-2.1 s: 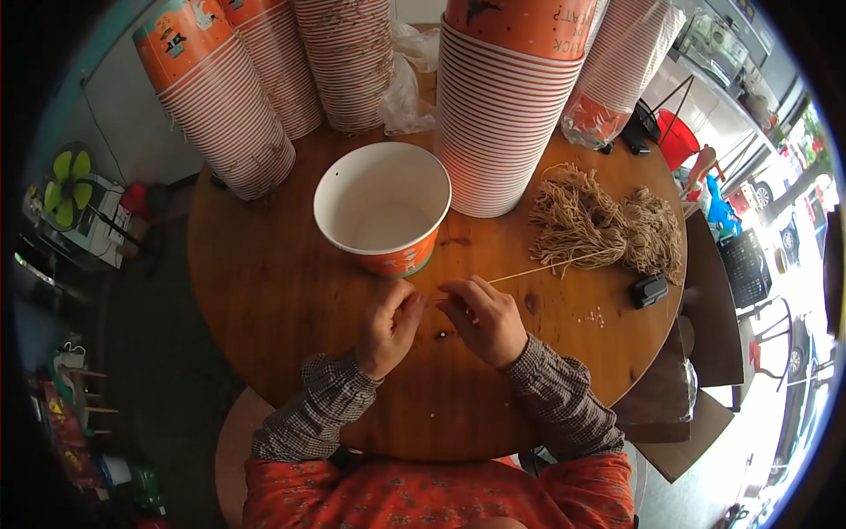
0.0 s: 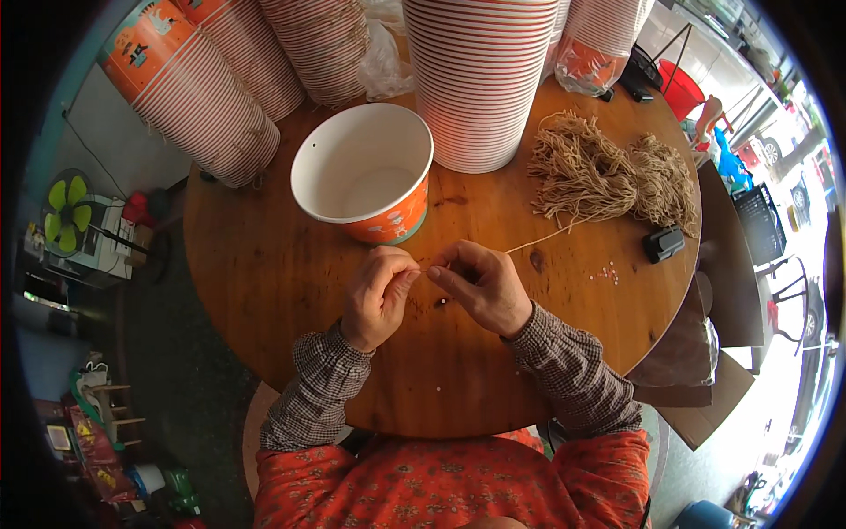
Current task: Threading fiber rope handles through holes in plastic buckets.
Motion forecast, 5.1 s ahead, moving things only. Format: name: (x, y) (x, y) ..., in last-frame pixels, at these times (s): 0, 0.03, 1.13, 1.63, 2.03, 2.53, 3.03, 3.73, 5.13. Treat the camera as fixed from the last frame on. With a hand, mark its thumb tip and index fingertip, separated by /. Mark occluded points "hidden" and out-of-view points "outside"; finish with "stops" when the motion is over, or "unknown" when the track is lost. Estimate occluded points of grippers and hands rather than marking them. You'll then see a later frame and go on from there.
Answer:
orange and white bucket: (365, 173) (365, 173) (376, 175) (405, 206) (408, 206) (418, 204) (376, 238) (397, 211) (438, 225)
tan fiber rope strand: (509, 250) (510, 251) (540, 245) (537, 237) (537, 238) (522, 231) (515, 237) (552, 253) hidden
left hand: (417, 269)/(411, 265) (416, 268)/(411, 265) (417, 218)/(410, 189) (428, 253)/(422, 223) (435, 258)/(430, 219) (436, 269)/(450, 236) (425, 268)/(431, 255) (447, 256)/(455, 245) (504, 238)/(504, 239)
right hand: (434, 270)/(438, 270) (434, 271)/(438, 270) (474, 220)/(470, 219) (469, 246)/(469, 235) (466, 247)/(469, 237) (454, 257)/(464, 249) (445, 274)/(452, 254) (463, 256)/(460, 231) (528, 241)/(534, 226)

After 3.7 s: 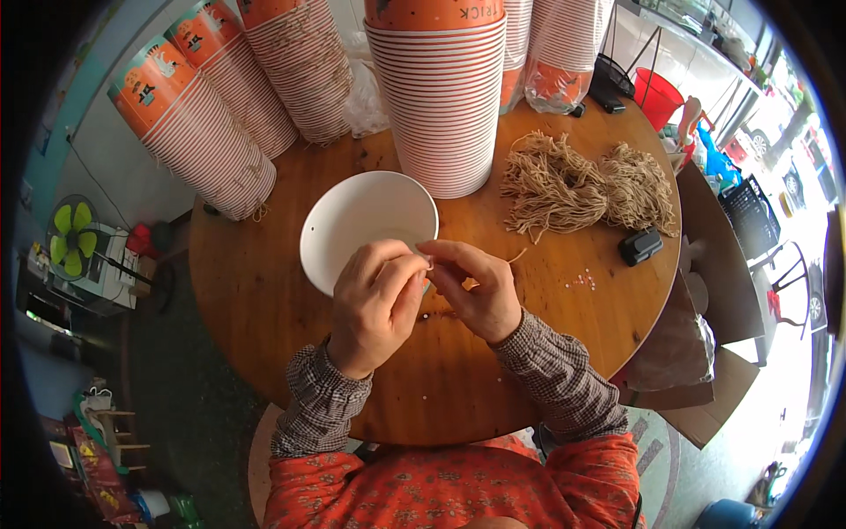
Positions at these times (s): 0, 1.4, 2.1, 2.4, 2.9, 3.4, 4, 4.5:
orange and white bucket: (370, 233) (405, 246) stops
tan fiber rope strand: (510, 261) hidden (480, 258) (480, 259) (476, 260) (476, 265) (477, 290) (475, 291)
left hand: (415, 269)/(419, 258) (467, 251)/(468, 252) (454, 228)/(453, 235) (451, 228)/(450, 238) (455, 233)/(453, 242) (441, 241)/(441, 243) (460, 254)/(461, 256) (460, 252)/(461, 259)
right hand: (433, 270)/(429, 248) (487, 251)/(486, 236) (477, 234)/(478, 230) (493, 224)/(491, 222) (482, 238)/(483, 226) (487, 234)/(491, 227) (470, 260)/(476, 249) (467, 251)/(470, 248)

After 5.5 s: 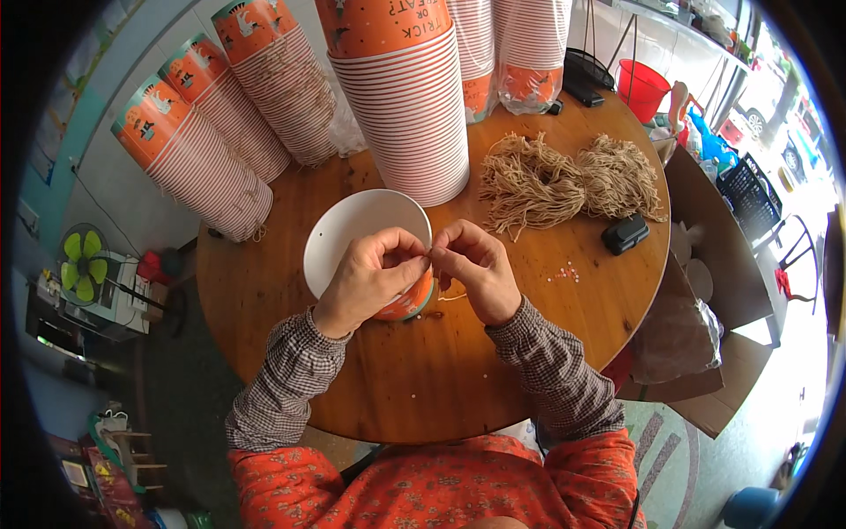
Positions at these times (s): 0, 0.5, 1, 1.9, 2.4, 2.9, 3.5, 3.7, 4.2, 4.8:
orange and white bucket: (370, 251) (370, 251) (370, 251) (370, 251) (370, 251) (370, 251) (370, 251) (370, 251) (370, 251) (376, 278)
tan fiber rope strand: (444, 296) (445, 292) (442, 282) (443, 282) (436, 263) (452, 289) (445, 259) (447, 256) (449, 247) (464, 288)
left hand: (424, 261)/(424, 257) (419, 252)/(420, 251) (419, 254)/(417, 247) (416, 256)/(421, 256) (418, 247)/(423, 253) (423, 250)/(425, 254) (422, 258)/(420, 267) (427, 257)/(427, 256) (433, 264)/(427, 261) (407, 322)/(401, 324)
right hand: (437, 250)/(437, 250) (432, 255)/(433, 253) (435, 250)/(431, 249) (432, 256)/(435, 250) (434, 258)/(440, 245) (446, 243)/(442, 240) (457, 227)/(453, 233) (458, 228)/(456, 230) (457, 243)/(459, 215) (495, 253)/(503, 219)

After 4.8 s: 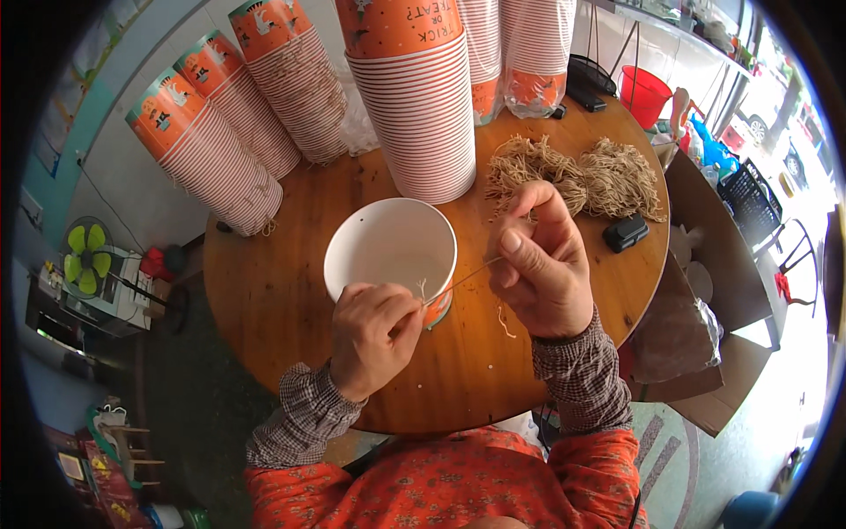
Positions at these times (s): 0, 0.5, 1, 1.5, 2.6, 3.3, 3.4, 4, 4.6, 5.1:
orange and white bucket: (391, 261) (372, 259) (373, 254) (357, 207) (335, 206) (335, 206) (335, 206) (358, 231) (366, 232) (374, 228)
tan fiber rope strand: (473, 272) (421, 227) (425, 233) (368, 228) (376, 234) (381, 211) (379, 213) (399, 193) (403, 194) (416, 191)
left hand: (417, 309)/(411, 309) (289, 277)/(292, 257) (458, 311)/(466, 291) (411, 286)/(409, 282) (404, 285)/(402, 280) (346, 262)/(339, 231) (318, 256)/(314, 222) (384, 273)/(387, 251) (389, 277)/(396, 249) (397, 271)/(404, 254)
right hand: (504, 234)/(511, 205) (492, 195)/(479, 192) (478, 202)/(466, 196) (458, 242)/(458, 237) (418, 289)/(420, 283) (433, 270)/(437, 267) (437, 261)/(441, 259) (417, 272)/(414, 267) (414, 272)/(418, 269) (420, 274)/(421, 267)

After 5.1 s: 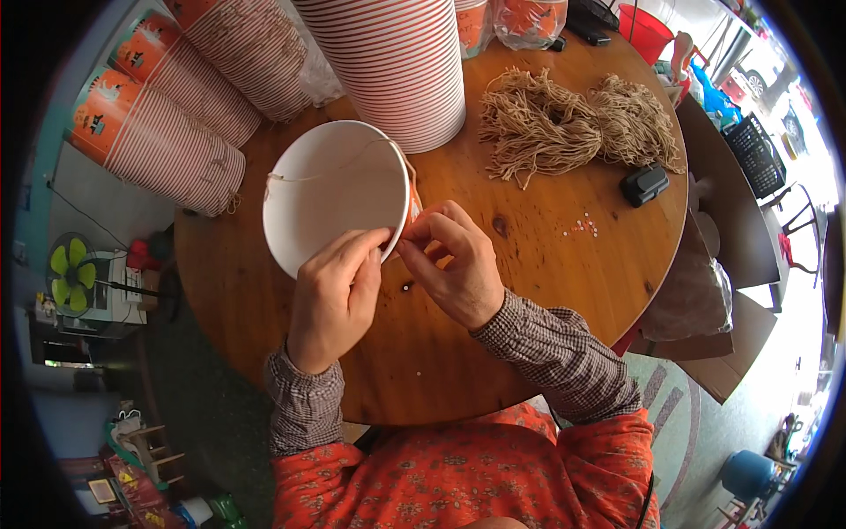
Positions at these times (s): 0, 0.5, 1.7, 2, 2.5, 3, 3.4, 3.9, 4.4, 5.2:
orange and white bucket: (338, 200) (333, 222) (368, 222) (372, 223) (387, 223) (379, 219) (391, 221) stops
tan fiber rope strand: (391, 142) (394, 170) (356, 213) (413, 206) (443, 227) (442, 219) (456, 232) (462, 227) (470, 220) (450, 200)
left hand: (375, 251)/(382, 228) (378, 240)/(383, 234) (413, 248)/(414, 235) (409, 235)/(415, 236) (448, 247)/(450, 252) (432, 222)/(439, 226) (430, 223)/(437, 226) (440, 234)/(446, 224) (449, 213)/(456, 203) (451, 214)/(452, 203)
right hand: (406, 247)/(407, 238) (404, 251)/(406, 239) (431, 243)/(432, 217) (460, 213)/(458, 192) (459, 209)/(457, 190) (462, 221)/(464, 207) (475, 209)/(477, 201) (489, 202)/(491, 199) (484, 196)/(484, 193) (463, 221)/(457, 199)

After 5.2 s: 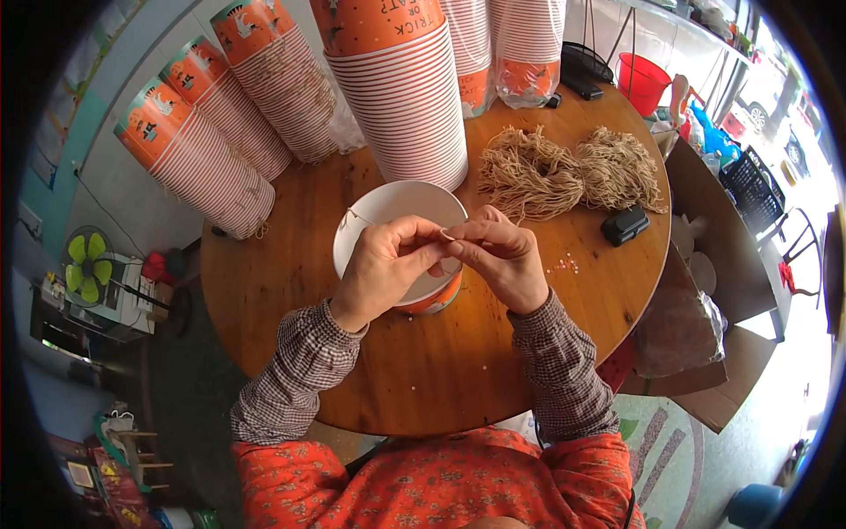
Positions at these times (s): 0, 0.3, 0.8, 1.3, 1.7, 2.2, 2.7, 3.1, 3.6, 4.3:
tan fiber rope strand: (443, 235) (444, 238) (446, 246) (441, 245) (445, 251) (429, 248) (429, 253) (415, 244) (425, 247) (434, 258)
left hand: (443, 246)/(445, 238) (452, 256)/(458, 254) (441, 248)/(449, 248) (433, 248)/(437, 252) (437, 241)/(445, 249) (424, 247)/(432, 254) (421, 249)/(421, 253) (415, 255)/(423, 245) (408, 237)/(421, 243) (425, 257)/(431, 259)
right hand: (452, 251)/(448, 234) (451, 251)/(446, 234) (457, 242)/(454, 232) (482, 229)/(483, 227) (453, 260)/(454, 254) (442, 252)/(439, 242) (440, 262)/(444, 254) (443, 261)/(446, 253) (440, 257)/(442, 244) (450, 245)/(451, 239)

